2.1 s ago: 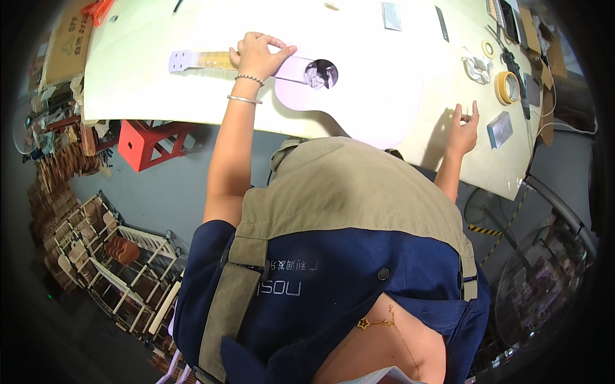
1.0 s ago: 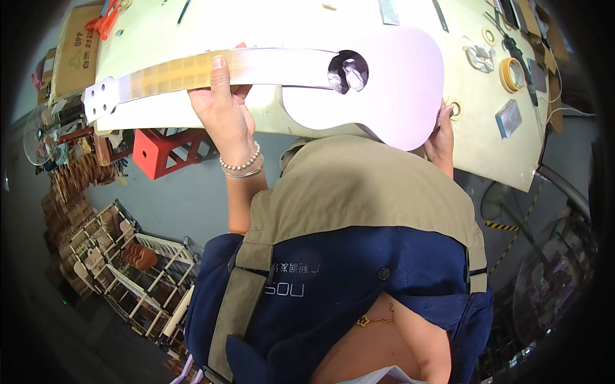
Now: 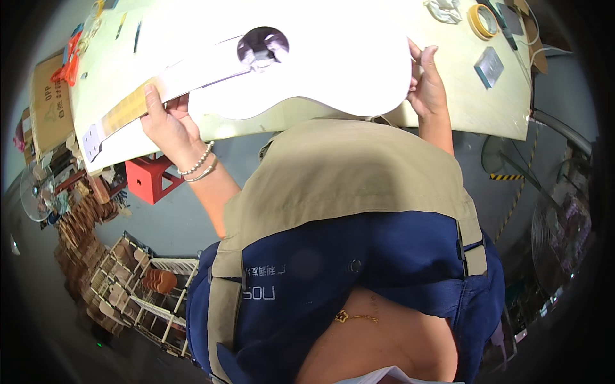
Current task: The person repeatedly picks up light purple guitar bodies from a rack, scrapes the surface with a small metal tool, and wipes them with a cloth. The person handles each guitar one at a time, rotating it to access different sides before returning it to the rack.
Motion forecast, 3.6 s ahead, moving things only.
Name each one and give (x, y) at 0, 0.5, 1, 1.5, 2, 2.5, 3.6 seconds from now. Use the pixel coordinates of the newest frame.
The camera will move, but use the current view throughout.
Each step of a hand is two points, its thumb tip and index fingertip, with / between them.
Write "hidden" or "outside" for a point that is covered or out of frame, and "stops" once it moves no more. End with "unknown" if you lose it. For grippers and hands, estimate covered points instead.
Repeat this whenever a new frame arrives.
light purple ukulele: (279, 56) (294, 57) (280, 42) (274, 44) (249, 64) (235, 94) (228, 108)
small dark flat scraper: (422, 68) (425, 70) (427, 73) (414, 76) (434, 69) (409, 82) (365, 41)
left hand: (146, 88)/(155, 79) (147, 87)/(150, 74) (131, 121)/(115, 80) (161, 94)/(118, 87) (155, 124)/(139, 122) (159, 157)/(167, 133) (170, 165)/(171, 151)
right hand: (434, 45)/(399, 39) (441, 50)/(405, 41) (452, 52)/(407, 41) (430, 56)/(413, 62) (421, 52)/(398, 51) (369, 79)/(356, 45) (358, 53)/(320, 22)

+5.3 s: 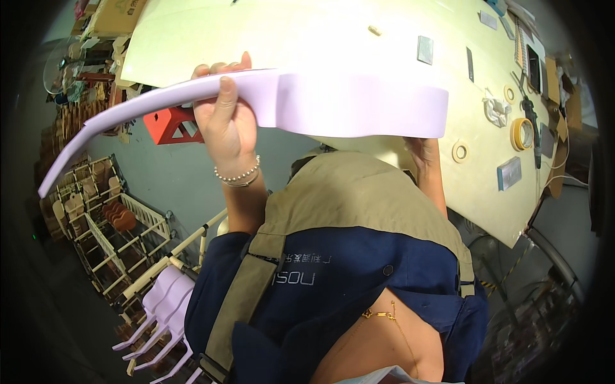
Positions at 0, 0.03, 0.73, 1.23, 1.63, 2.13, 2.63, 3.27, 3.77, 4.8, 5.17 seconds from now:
light purple ukulele: (322, 104) (325, 103) (336, 89) (327, 72) (317, 69) (311, 75) (302, 99) (318, 256) (374, 277) (353, 286) (353, 286)
small dark flat scraper: hidden hidden (424, 132) (451, 125) (453, 129) (453, 134) (438, 125) (374, 140) (353, 214) (398, 260) (397, 253)
left hand: (224, 82)/(207, 71) (233, 78)/(213, 65) (262, 40)/(248, 6) (217, 51)/(224, 40) (207, 65)/(215, 49) (203, 77)/(215, 63) (195, 113)/(198, 93) (304, 290)/(306, 284) (378, 285)/(378, 287) (346, 310)/(348, 310) (358, 310)/(365, 309)
right hand: (415, 116)/(414, 109) (417, 114)/(415, 109) (444, 116)/(426, 122) (457, 116)/(428, 103) (458, 120)/(426, 101) (452, 125)/(425, 101) (440, 118)/(414, 104) (360, 145)/(349, 152) (345, 224)/(344, 219) (391, 263)/(393, 256) (391, 258)/(394, 252)

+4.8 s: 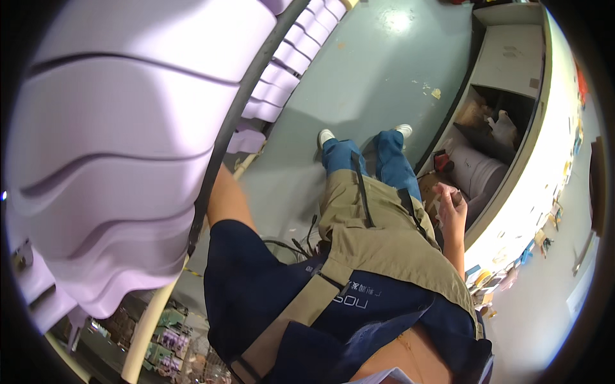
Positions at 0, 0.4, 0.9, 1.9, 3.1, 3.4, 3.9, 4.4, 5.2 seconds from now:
light purple ukulele: (245, 140) (247, 133) (391, 135) (561, 165) (550, 174) (550, 174) (550, 174) (550, 174) (556, 188)
small dark flat scraper: (456, 198) (455, 192) (505, 169) hidden (542, 211) (542, 210) (490, 244) (499, 237) (508, 233)
small roll of cream masking tape: (519, 237) (519, 237) (519, 237) (519, 237) (547, 203) (544, 216) (530, 226) (515, 235) (515, 235)
left hand: (207, 106)/(203, 110) (219, 127)/(216, 137) (395, 107)/(392, 111) unknown
right hand: (448, 188)/(440, 186) (445, 185)/(439, 184) (500, 160)/(491, 157) (535, 212)/(527, 198) (545, 199)/(544, 203) (543, 200)/(543, 201) (493, 240)/(493, 253) (506, 231)/(500, 242) (514, 230)/(509, 222)

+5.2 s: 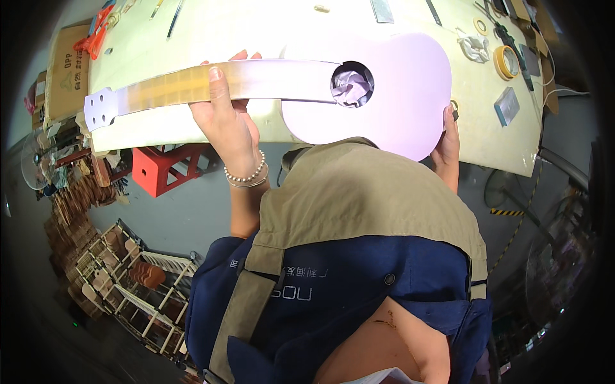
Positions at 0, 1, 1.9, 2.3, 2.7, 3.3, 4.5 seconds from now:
light purple ukulele: (348, 91) (325, 71) (347, 73) (350, 74) (351, 74) (341, 63) (305, 71)
small dark flat scraper: (455, 115) (467, 109) (472, 110) (476, 116) (472, 114) hidden (464, 121)
left hand: (215, 69)/(211, 61) (189, 71)/(201, 62) (196, 63)/(200, 40) (199, 65)/(200, 40) (203, 61)/(207, 39) (290, 59)/(205, 19) (207, 96)/(206, 87)
right hand: (447, 106)/(436, 98) (468, 100)/(440, 77) (471, 102)/(444, 87) (473, 107)/(449, 92) (468, 104)/(445, 94) (452, 101)/(432, 100) (460, 104)/(440, 91)

